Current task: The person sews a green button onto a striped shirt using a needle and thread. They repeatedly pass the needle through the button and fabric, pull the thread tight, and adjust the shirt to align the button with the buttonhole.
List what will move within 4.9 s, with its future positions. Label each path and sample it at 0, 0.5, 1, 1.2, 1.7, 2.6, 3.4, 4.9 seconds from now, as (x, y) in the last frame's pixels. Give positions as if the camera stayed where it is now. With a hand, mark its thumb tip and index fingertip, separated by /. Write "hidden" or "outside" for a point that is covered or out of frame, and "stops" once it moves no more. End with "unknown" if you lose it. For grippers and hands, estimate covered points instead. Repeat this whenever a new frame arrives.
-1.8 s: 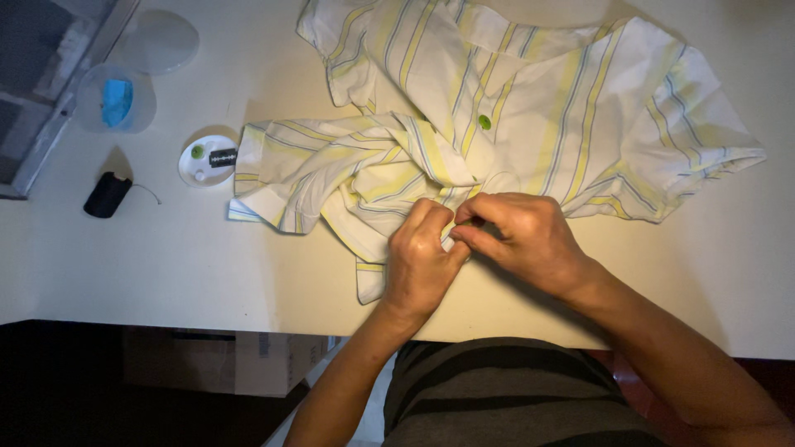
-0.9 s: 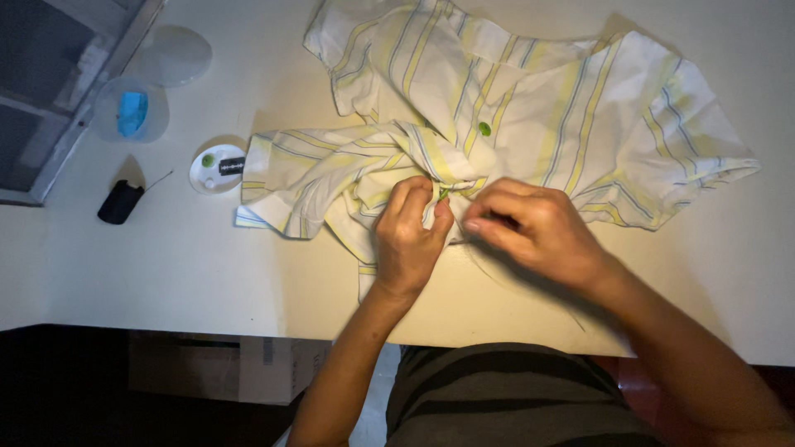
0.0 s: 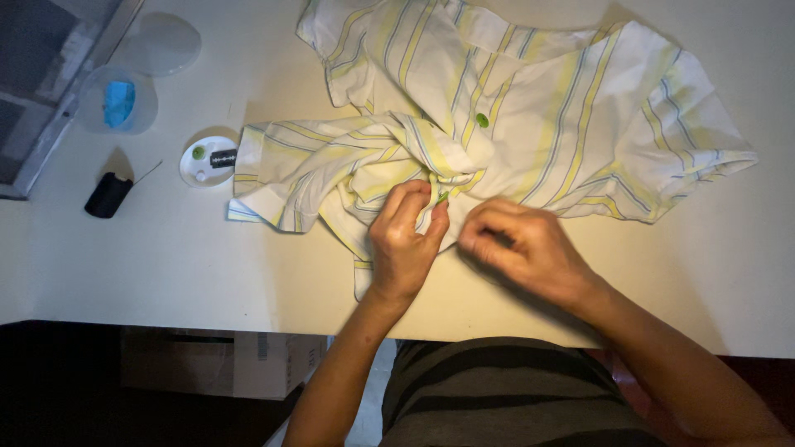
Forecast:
green button: (442, 197) (442, 200) (435, 199) (428, 202) (441, 222) (454, 218) (457, 203) (460, 194)
sewing needle with thread: hidden hidden hidden hidden hidden (531, 182) (467, 205) hidden
left hand: (441, 203)/(430, 196) (444, 206)/(431, 200) (438, 201)/(426, 193) (432, 202)/(421, 193) (442, 221)/(426, 210) (453, 235)/(430, 214) (429, 230)/(438, 228) (435, 228)/(441, 224)
right hand: (466, 244)/(467, 235) (458, 231)/(462, 223) (477, 298)/(475, 293) (547, 389)/(547, 388) (637, 161)/(620, 169) (577, 153)/(571, 148) (478, 207)/(473, 198) (472, 238)/(472, 232)

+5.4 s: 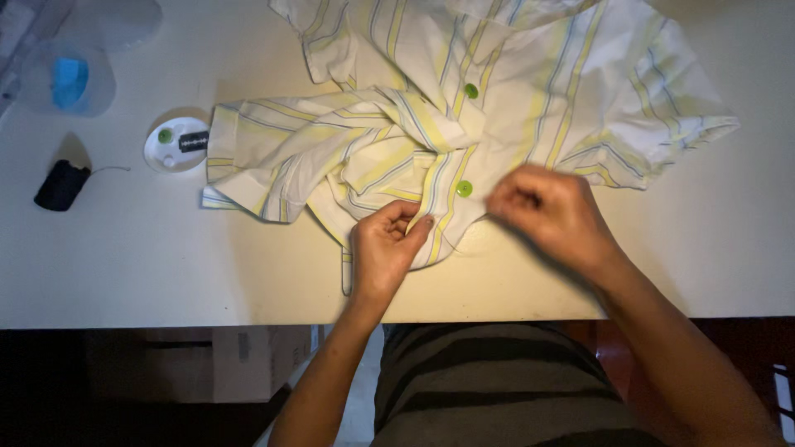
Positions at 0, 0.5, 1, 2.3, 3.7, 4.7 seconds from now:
green button: (463, 189) (463, 189) (465, 188) (484, 133) (476, 137) (479, 146)
sewing needle with thread: (482, 216) (476, 181) (488, 179) hidden (489, 141) (487, 145)
left hand: (430, 220)/(427, 214) (438, 193)/(440, 181) (458, 193)/(456, 186) (466, 145)/(465, 137) (466, 152)/(469, 124) (478, 162)/(477, 131)
right hand: (491, 210)/(494, 203) (492, 190)/(490, 182) (503, 180)/(500, 175) (497, 151)/(497, 140) (508, 144)/(509, 134) (502, 147)/(498, 142)

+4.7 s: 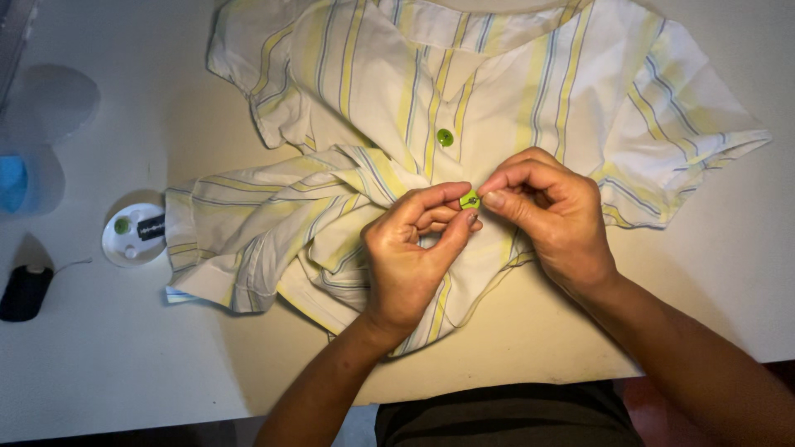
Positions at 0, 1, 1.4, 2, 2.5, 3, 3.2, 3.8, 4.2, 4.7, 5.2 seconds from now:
white shirt with yellow and blue stripes: (439, 166) (439, 166) (439, 166) (439, 166) (439, 166) (439, 166) (439, 166) (444, 158) (450, 158) stops
green button: (470, 201) (474, 208) (478, 207) (466, 226) (457, 239) stops
sewing needle with thread: (477, 197) (473, 204) hidden hidden hidden (513, 215) hidden hidden hidden (462, 235) hidden
left hand: (471, 216)/(464, 186) (461, 207)/(463, 195) (459, 207)/(457, 201) (269, 113)/(271, 109) (392, 153)/(393, 152) (512, 208)/(516, 194) (469, 204)/(455, 177) (437, 264)/(434, 253) (437, 264)/(440, 263) (436, 263)/(440, 268) (445, 268)/(446, 234)
right hand: (493, 197)/(488, 193) (488, 202)/(482, 199) (486, 220)/(479, 197) (468, 257)/(459, 244) (496, 247)/(493, 221) (517, 215)/(515, 189) (496, 199)/(484, 186) (595, 109)/(600, 105) (468, 229)/(451, 216) (472, 232)/(469, 223) (461, 231)/(459, 229)

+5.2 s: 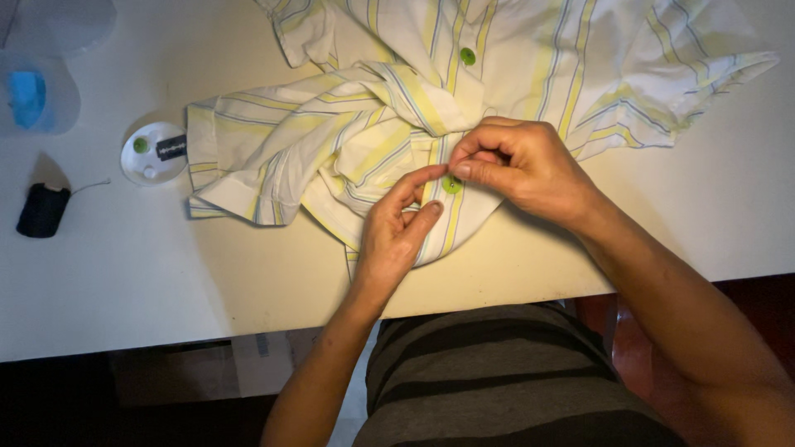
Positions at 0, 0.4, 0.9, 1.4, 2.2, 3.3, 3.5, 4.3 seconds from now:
green button: (452, 184) (456, 208) (455, 207) (454, 179) (456, 179) (443, 199) (438, 196) (433, 174)
sewing needle with thread: hidden hidden hidden (481, 164) (463, 183) (444, 190) (446, 194) (456, 210)
left hand: (439, 208)/(443, 171) (451, 199)/(456, 196) (464, 214)/(458, 198) (446, 224)/(438, 177) (441, 222)/(429, 180) (448, 202)/(459, 184) (441, 208)/(451, 184) (444, 222)/(434, 177)
right hand: (458, 170)/(457, 167) (456, 159)/(456, 154) (456, 146)/(458, 141) (491, 167)/(486, 148) (465, 195)/(472, 181) (446, 176)/(446, 174) (474, 155)/(468, 146) (476, 209)/(467, 203)

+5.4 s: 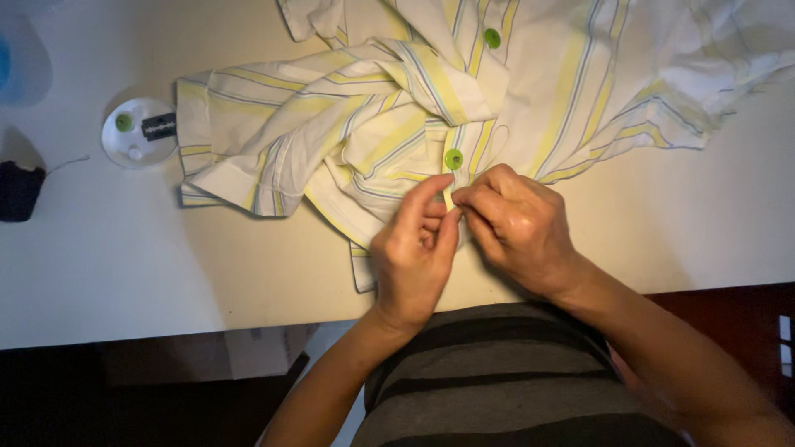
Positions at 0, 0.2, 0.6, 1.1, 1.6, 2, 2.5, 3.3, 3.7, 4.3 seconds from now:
green button: (453, 159) (453, 159) hidden hidden hidden hidden hidden (476, 215) (485, 210) (488, 212)
sewing needle with thread: (455, 204) hidden hidden hidden (478, 200) (479, 196) (474, 190) hidden hidden hidden
left hand: (453, 213)/(442, 178) (458, 207)/(430, 192) (441, 193)/(444, 175) (441, 188)/(442, 179) (471, 216)/(454, 189) (463, 208)/(455, 189) (465, 195)/(462, 185) (369, 124)/(372, 98) (453, 177)/(459, 170) (446, 200)/(448, 136)
right hand: (467, 205)/(464, 197) (469, 192)/(469, 179) (469, 189)/(468, 179) (467, 184)/(457, 166) (489, 199)/(495, 194) (491, 199)/(502, 195) (482, 195)/(489, 186) (475, 190)/(477, 175) (472, 180)/(478, 174) (479, 188)/(473, 177)

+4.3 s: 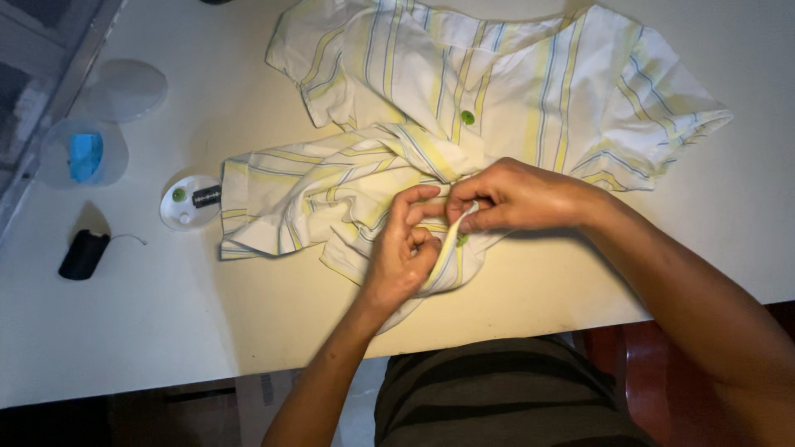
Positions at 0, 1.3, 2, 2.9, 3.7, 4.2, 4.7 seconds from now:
white shirt with yellow and blue stripes: (461, 140) (464, 137) (460, 124) (458, 127) stops
green button: (461, 238) (447, 215) (447, 215) (447, 215) (441, 216) hidden hidden
left hand: (437, 243)/(434, 191) (437, 227)/(443, 226) (440, 237)/(451, 232) (421, 230)/(429, 233) (427, 229)/(435, 230) (433, 249)/(433, 225) (447, 249)/(446, 231)
right hand: (463, 231)/(458, 223) (474, 231)/(468, 214) (437, 126)/(445, 114) (473, 219)/(466, 207) (448, 227)/(438, 211) (417, 205)/(423, 200) (388, 160)/(387, 171)

